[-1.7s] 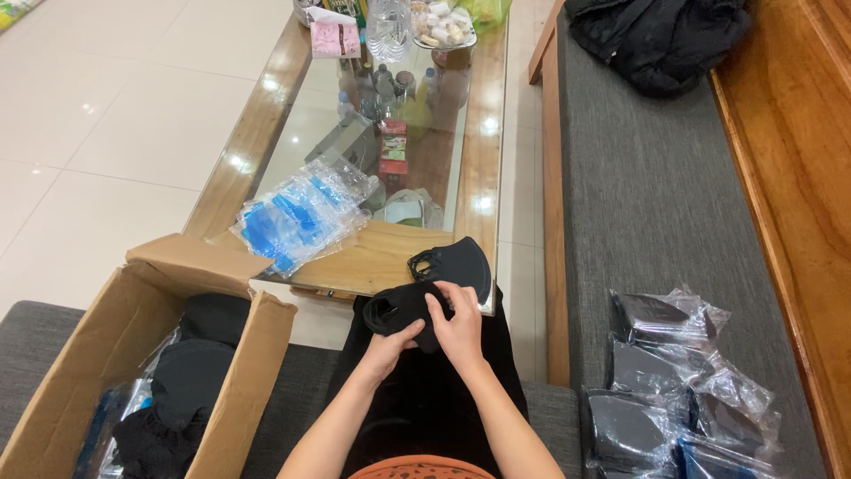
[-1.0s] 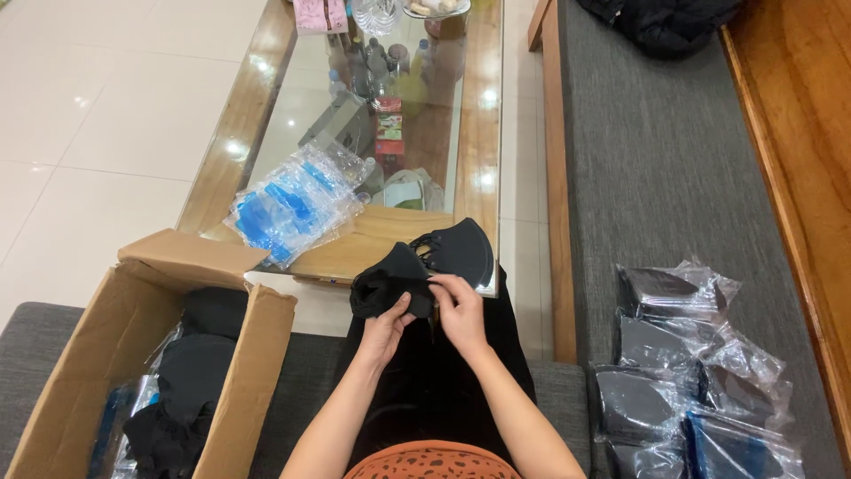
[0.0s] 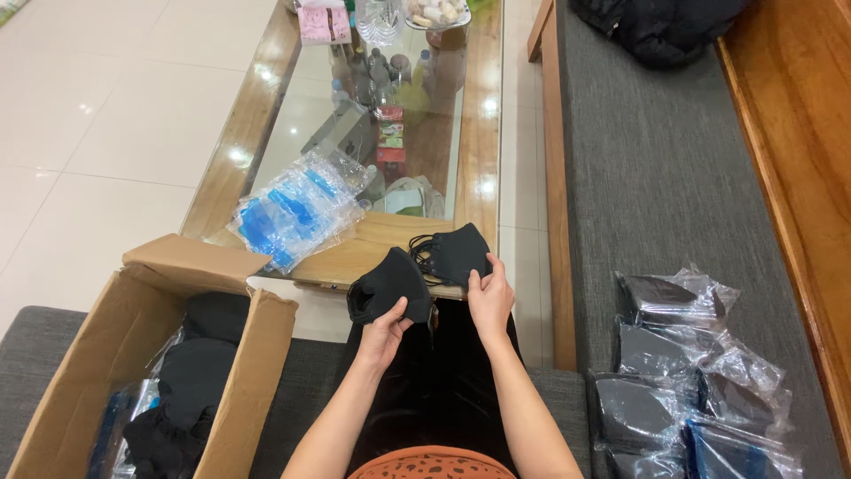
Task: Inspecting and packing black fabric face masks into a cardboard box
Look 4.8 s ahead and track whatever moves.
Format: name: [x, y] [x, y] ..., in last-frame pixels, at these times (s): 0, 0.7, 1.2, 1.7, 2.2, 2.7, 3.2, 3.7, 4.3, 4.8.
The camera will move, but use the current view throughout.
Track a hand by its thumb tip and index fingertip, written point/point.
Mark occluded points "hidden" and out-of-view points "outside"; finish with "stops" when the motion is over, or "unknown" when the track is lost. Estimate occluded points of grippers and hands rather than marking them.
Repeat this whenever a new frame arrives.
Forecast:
bunch of black fabric masks: [391, 289] [395, 289] [405, 305] [407, 308] [393, 295] [391, 286] [390, 286] [389, 297] [394, 305] [411, 298]
black fabric mask: hidden hidden hidden hidden hidden [412, 291] [461, 253] [455, 249] [460, 238] [460, 238]
left hand: [407, 299]/[405, 295] [410, 302]/[407, 289] [436, 312]/[423, 296] [438, 316]/[429, 305] [419, 302]/[411, 289] [413, 298]/[404, 285] [404, 291]/[402, 294] [403, 308]/[404, 298] [407, 314]/[403, 303] [431, 312]/[425, 301]
right hand: [476, 274]/[488, 258] [424, 293]/[439, 268] [432, 286]/[437, 260] [438, 285]/[438, 285] [421, 297]/[427, 283] [429, 292]/[430, 282] [481, 270]/[489, 263] [474, 268]/[489, 248] [440, 282]/[441, 268] [435, 272]/[434, 250]

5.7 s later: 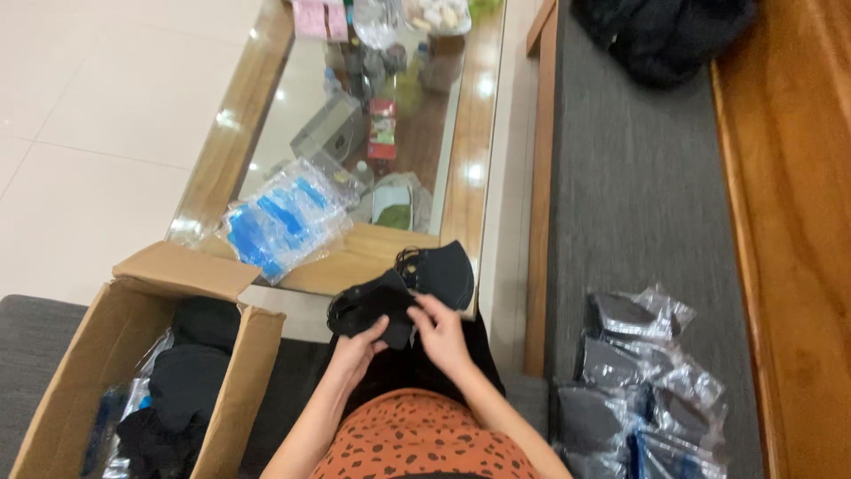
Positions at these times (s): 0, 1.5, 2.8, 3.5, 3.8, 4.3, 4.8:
bunch of black fabric masks: [368, 307] [391, 302] [392, 316] [380, 296] [360, 296] [363, 297] [366, 291]
black fabric mask: [394, 315] [447, 266] [447, 266] [447, 266] hidden hidden hidden
black fabric mask: hidden hidden hidden [402, 297] [429, 269] [447, 268] [446, 267]
left hand: [391, 314]/[375, 303] [405, 304]/[402, 298] [407, 329]/[402, 312] [402, 312]/[393, 296] [375, 308]/[366, 300] [377, 307]/[366, 300] [380, 302]/[370, 292]
right hand: [409, 309]/[411, 300] [439, 290]/[438, 270] [421, 295]/[418, 293] [422, 307]/[420, 300] [446, 289]/[447, 284] [467, 288]/[469, 281] [467, 291]/[471, 273]

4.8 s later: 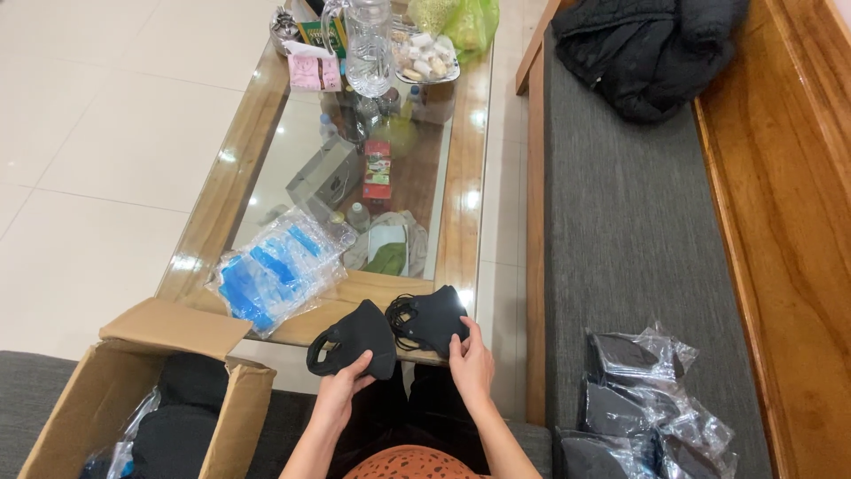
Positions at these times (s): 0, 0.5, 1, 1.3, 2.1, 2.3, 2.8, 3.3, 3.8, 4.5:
bunch of black fabric masks: [355, 342] [377, 347] [383, 357] [387, 367] [364, 349] [368, 347] [343, 341] [349, 342] [356, 343] [380, 352]
black fabric mask: hidden hidden hidden hidden [390, 339] [393, 346] [427, 318] [429, 317] [430, 317] [436, 318]
left hand: [368, 353]/[359, 341] [388, 355]/[385, 344] [396, 371]/[390, 353] [401, 379]/[396, 362] [386, 360]/[379, 347] [387, 361]/[380, 344] [357, 352]/[347, 341] [363, 352]/[354, 340] [368, 355]/[361, 346] [393, 364]/[386, 348]
right hand: [457, 339]/[461, 320] [423, 337]/[425, 314] [411, 350]/[419, 317] [415, 344]/[412, 327] [401, 364]/[401, 353] [409, 353]/[406, 360] [449, 331]/[452, 326] [449, 333]/[455, 323] [448, 335]/[456, 318] [406, 358]/[413, 329]

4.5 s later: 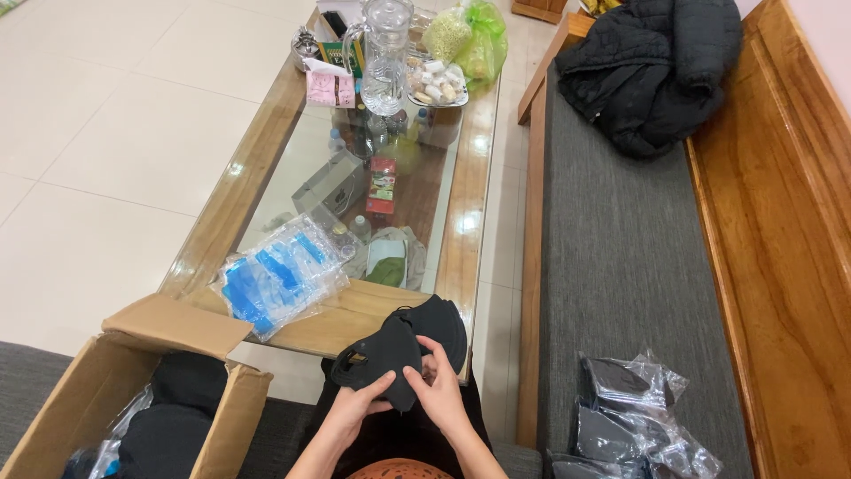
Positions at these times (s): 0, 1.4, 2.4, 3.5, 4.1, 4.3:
bunch of black fabric masks: [380, 359] [363, 358] [339, 343] [374, 355] [384, 369] [384, 372]
black fabric mask: hidden [393, 347] [423, 330] [436, 323] stops
left hand: [393, 371]/[386, 356] [387, 367]/[382, 355] [355, 355]/[349, 352] [389, 370]/[382, 354] [396, 384]/[391, 369] [396, 386]/[390, 370]
right hand: [407, 366]/[415, 338] [400, 371]/[400, 360] [444, 344]/[449, 333] [413, 353]/[424, 326] [411, 354]/[414, 326] [415, 354]/[413, 340]

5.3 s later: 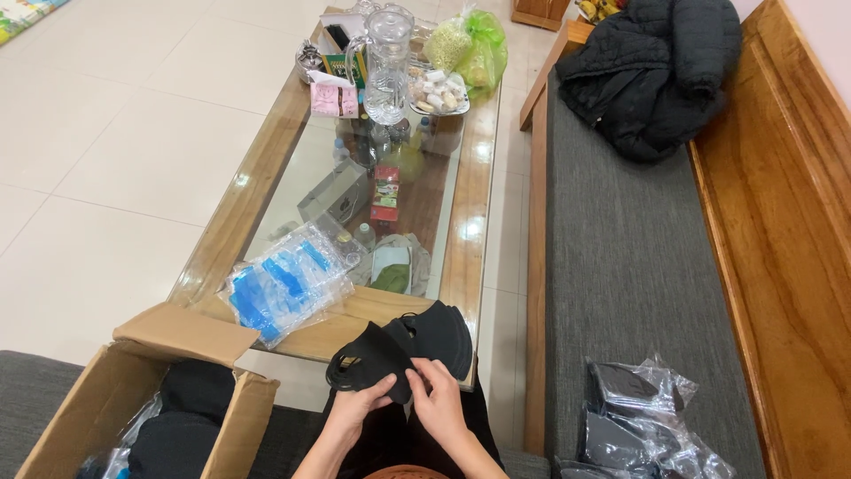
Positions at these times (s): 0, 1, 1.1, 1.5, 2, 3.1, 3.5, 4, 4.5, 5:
bunch of black fabric masks: [368, 361] [347, 352] [348, 352] [356, 352] [385, 359] [385, 372] [364, 360] [349, 353] [341, 350] [348, 352]
black fabric mask: [395, 350] [430, 334] [431, 334] [432, 334] [439, 329] [439, 329] [439, 329] hidden hidden hidden
black fabric mask: hidden hidden hidden hidden hidden hidden [392, 349] [392, 356] [431, 335] [431, 335]
left hand: [394, 378]/[385, 362] [363, 364]/[352, 355] [363, 363]/[347, 353] [371, 364]/[362, 357] [398, 372]/[390, 359] [398, 385]/[392, 371] [390, 371]/[380, 358] [366, 380]/[367, 372] [358, 362]/[350, 357] [364, 367]/[355, 359]
right hand: [410, 371]/[407, 363] [453, 352]/[459, 339] [454, 353]/[461, 337] [453, 354]/[465, 334] [413, 362]/[422, 331] [417, 361]/[416, 351] [403, 375]/[402, 365] [422, 360]/[418, 352] [452, 350]/[457, 343] [452, 351]/[462, 333]

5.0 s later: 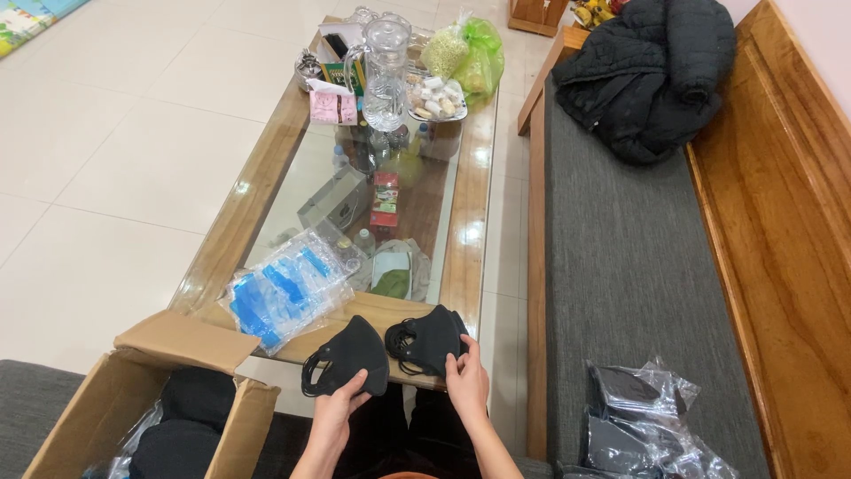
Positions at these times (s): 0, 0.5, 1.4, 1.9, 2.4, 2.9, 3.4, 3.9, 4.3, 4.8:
bunch of black fabric masks: [348, 358] [359, 358] [392, 376] [391, 382] [367, 362] [341, 357] [344, 354] [348, 356] [352, 356] [386, 367]
black fabric mask: hidden hidden hidden hidden [394, 357] [404, 344] [427, 339] [429, 339] [430, 339] [439, 330]
left hand: [364, 372]/[356, 365] [372, 370]/[369, 376] [403, 396]/[397, 377] [402, 399]/[397, 383] [388, 379]/[380, 366] [361, 368]/[351, 358] [360, 367]/[349, 357] [363, 370]/[351, 361] [366, 367]/[355, 360] [397, 380]/[391, 364]
right hand: [452, 356]/[461, 338] [453, 353]/[461, 336] [420, 358]/[424, 332] [423, 358]/[422, 350] [403, 380]/[404, 370] [427, 359]/[428, 361] [449, 356]/[453, 342] [450, 356]/[458, 337] [449, 357]/[461, 335] [415, 365]/[418, 337]

